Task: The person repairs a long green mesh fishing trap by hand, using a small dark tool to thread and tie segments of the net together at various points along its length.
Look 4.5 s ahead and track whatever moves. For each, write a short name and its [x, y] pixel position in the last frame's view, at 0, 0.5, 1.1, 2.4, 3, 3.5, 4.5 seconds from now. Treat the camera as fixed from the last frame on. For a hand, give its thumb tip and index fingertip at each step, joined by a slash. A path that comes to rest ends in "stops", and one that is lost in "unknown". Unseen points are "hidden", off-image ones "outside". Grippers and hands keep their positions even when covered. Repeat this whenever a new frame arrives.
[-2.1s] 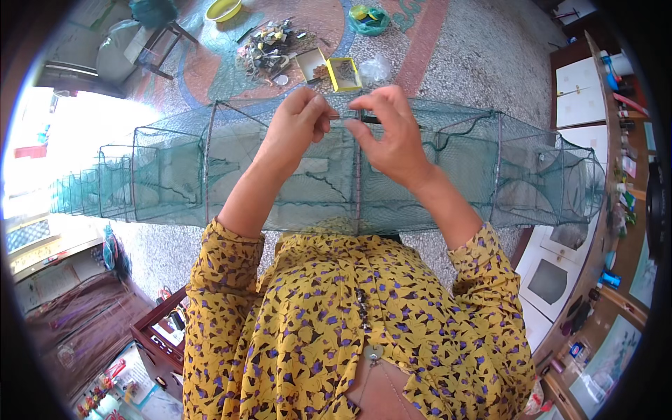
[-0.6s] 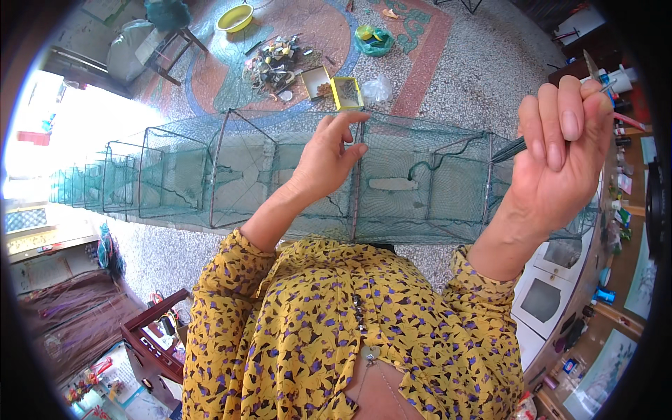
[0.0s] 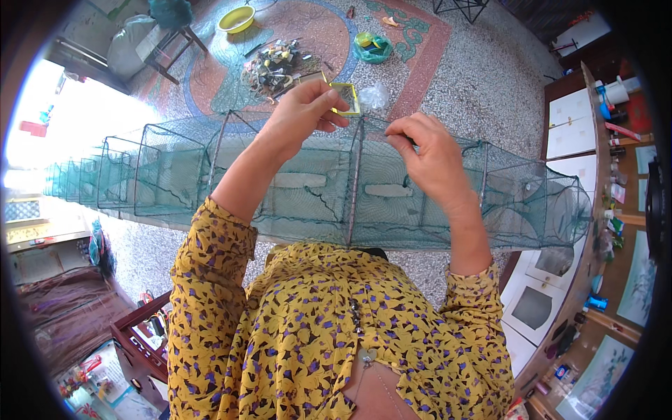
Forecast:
dark green netting needle: [403, 138] [397, 142] [362, 134] [506, 121] [422, 140] [401, 137] [362, 125]
left hand: [337, 91]/[342, 101] [345, 114]/[344, 124] [328, 103]/[331, 117] [350, 117]/[351, 125] [343, 84]/[343, 96] [351, 114]/[348, 119] [344, 116]/[339, 121]
right hand: [393, 136]/[396, 132] [382, 140]/[384, 137] [351, 131]/[356, 125] [480, 108]/[479, 104] [409, 135]/[410, 130] [386, 135]/[387, 132] [364, 128]/[367, 122]

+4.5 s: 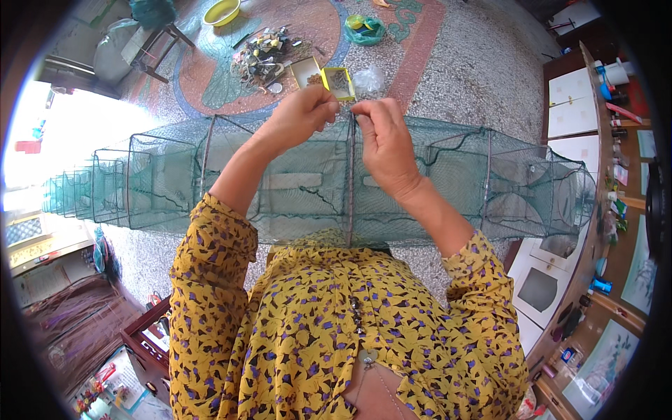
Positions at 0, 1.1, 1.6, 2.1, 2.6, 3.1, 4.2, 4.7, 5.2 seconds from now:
dark green netting needle: [357, 115] [348, 107] [364, 112] [381, 118] [400, 125] [384, 126] [378, 135] [349, 38] [537, 17]
left hand: [337, 105]/[332, 111] [342, 104]/[344, 104] [347, 109]/[345, 113] [340, 93]/[344, 103] [331, 81]/[336, 89] [338, 89]/[343, 96] [330, 94]/[337, 103] [353, 102]/[357, 108] [366, 111]/[381, 91]
right hand: [360, 118]/[362, 112] [298, 49]/[307, 54] unknown

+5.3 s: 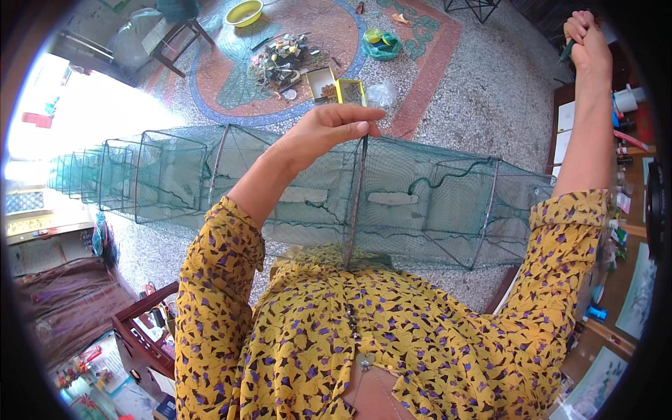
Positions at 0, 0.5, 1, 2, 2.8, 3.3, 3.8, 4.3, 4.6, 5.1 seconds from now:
dark green netting needle: [568, 47] [423, 99] [396, 119] hidden hidden [457, 112] [405, 162] [394, 140] [391, 153] [399, 156]
long green mesh fishing trap: [344, 199] [347, 198] [348, 201] [343, 203] [329, 200] [333, 190] [333, 190] [359, 204] [368, 208] [362, 204]
left hand: [369, 128]/[383, 114] [347, 138]/[354, 139] [341, 147]/[347, 144] [343, 157]/[345, 156] [342, 154]/[349, 119] [343, 80]/[345, 91] [365, 91]/[367, 99] [383, 122]/[383, 127] [379, 108]/[377, 119] [376, 111]/[378, 118]

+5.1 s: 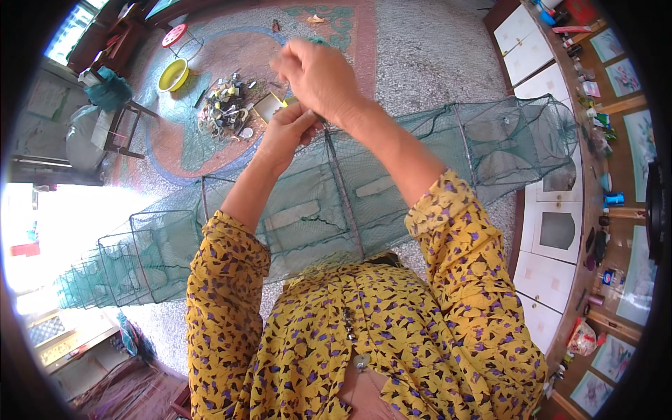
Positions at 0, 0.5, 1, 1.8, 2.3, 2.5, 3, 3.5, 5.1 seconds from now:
dark green netting needle: [350, 141] [358, 140] [367, 139] [345, 132] [334, 128] [330, 130] [332, 147] [472, 26] [355, 141]
long green mesh fishing trap: [336, 199] [330, 198] [326, 196] [326, 196] [326, 196] [325, 196] [322, 198] [317, 195] [317, 195]
left hand: [314, 111]/[319, 117] [328, 123]/[334, 128] [304, 101]/[315, 109] [313, 103]/[318, 113] [319, 110]/[325, 118] [323, 112]/[326, 118] [304, 98]/[311, 104] [318, 111]/[321, 113] [313, 95]/[317, 101]

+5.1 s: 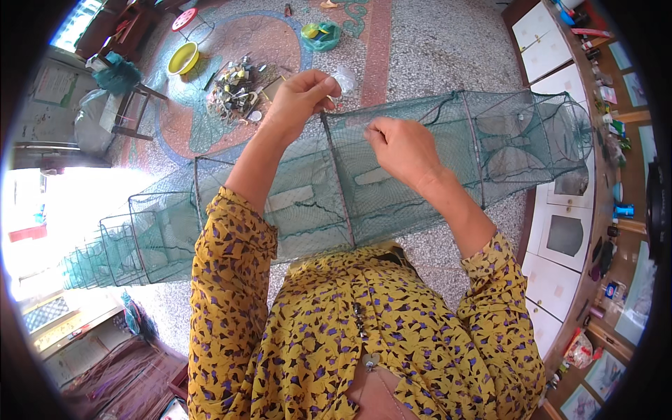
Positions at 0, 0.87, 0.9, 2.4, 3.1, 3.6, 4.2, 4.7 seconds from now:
dark green netting needle: [374, 130] [347, 114] [347, 114] hidden [355, 112] [351, 99] [456, 39] hidden
left hand: [332, 81]/[336, 87] [339, 94]/[339, 98] [339, 96]/[339, 99] [348, 76]/[350, 86] [346, 89]/[348, 96] [337, 78]/[341, 84] [340, 87]/[342, 85] [357, 82]/[356, 85]
right hand: [368, 132]/[376, 134] [353, 122]/[363, 128] [352, 121]/[362, 128] [379, 127]/[386, 128] [357, 120]/[368, 124] [346, 99]/[354, 100] outside [418, 75]/[408, 71]

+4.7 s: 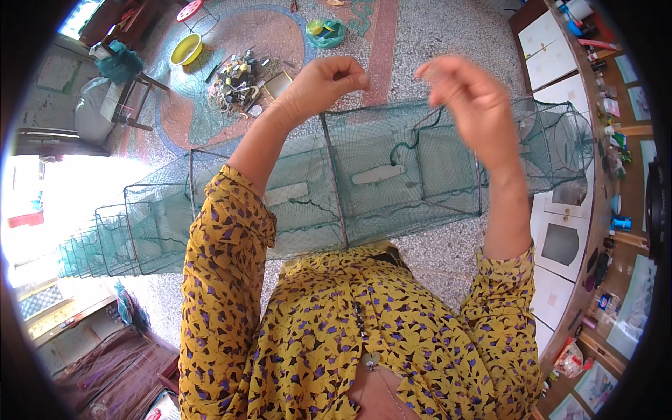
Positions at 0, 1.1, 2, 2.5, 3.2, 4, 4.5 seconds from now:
dark green netting needle: hidden [389, 137] [395, 132] [388, 124] [359, 108] [467, 46] hidden
left hand: [365, 80]/[363, 83] [348, 64]/[350, 73] [360, 70]/[361, 79] [364, 81]/[364, 86] [359, 80]/[356, 86] [364, 86]/[369, 79] [375, 77]/[373, 84]
right hand: [430, 76]/[419, 72] [374, 136]/[376, 132] [380, 133]/[392, 131] [376, 124]/[388, 125] [364, 110]/[374, 106] [512, 0]/[490, 4] [402, 130]/[405, 131]

